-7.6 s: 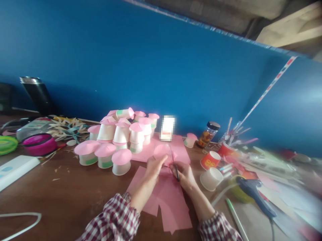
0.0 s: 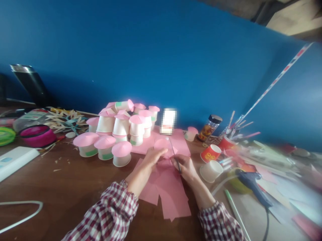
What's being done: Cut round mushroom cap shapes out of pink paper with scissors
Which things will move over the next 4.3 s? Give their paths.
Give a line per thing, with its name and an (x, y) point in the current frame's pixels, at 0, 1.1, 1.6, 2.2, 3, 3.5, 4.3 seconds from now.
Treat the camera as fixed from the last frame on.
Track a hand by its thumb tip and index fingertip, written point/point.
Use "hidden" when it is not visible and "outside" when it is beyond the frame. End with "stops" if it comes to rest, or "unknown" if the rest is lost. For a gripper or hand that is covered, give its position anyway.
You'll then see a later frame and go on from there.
right hand: (171, 161)/(169, 160) (171, 160)/(169, 161) (171, 161)/(170, 161) (171, 161)/(170, 161) (172, 161)/(170, 162) (172, 162)/(170, 163) (176, 154)/(176, 158)

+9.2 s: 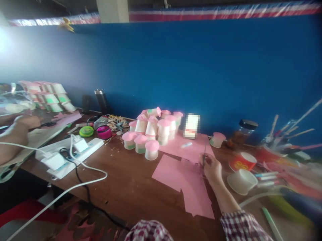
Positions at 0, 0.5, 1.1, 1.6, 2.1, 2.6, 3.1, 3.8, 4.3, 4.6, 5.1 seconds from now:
scissors: (204, 158) (204, 158) (205, 156) (204, 157) (204, 158) (204, 159) (211, 156) (210, 154) stops
pink paper sheet: (169, 173) (169, 173) (169, 173) (169, 173) (169, 173) (170, 172) (195, 148) (191, 155) (191, 156) (190, 154) (189, 160)
right hand: (201, 154)/(199, 154) (201, 154)/(199, 155) (203, 154)/(200, 155) (202, 155)/(199, 156) (202, 155)/(199, 157) (201, 155)/(199, 156) (206, 154)/(204, 159) (204, 153)/(203, 151) (205, 152)/(202, 151) (209, 151)/(203, 151) (209, 151)/(204, 152)

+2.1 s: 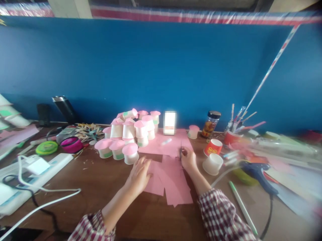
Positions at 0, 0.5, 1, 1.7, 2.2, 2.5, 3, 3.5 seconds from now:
scissors: (181, 151) (181, 153) (186, 149) (186, 147) (185, 145) (186, 145) (186, 146) (183, 150)
pink paper sheet: (154, 177) (149, 172) (171, 144) (168, 150) (168, 151) (166, 150) (166, 156) (167, 159)
left hand: (149, 172)/(151, 159) (143, 160)/(146, 159) (159, 141)/(158, 141) (161, 145)/(162, 145) (159, 145)/(159, 147) (157, 145)/(156, 147) (160, 144)/(161, 146) (163, 146)/(163, 150)

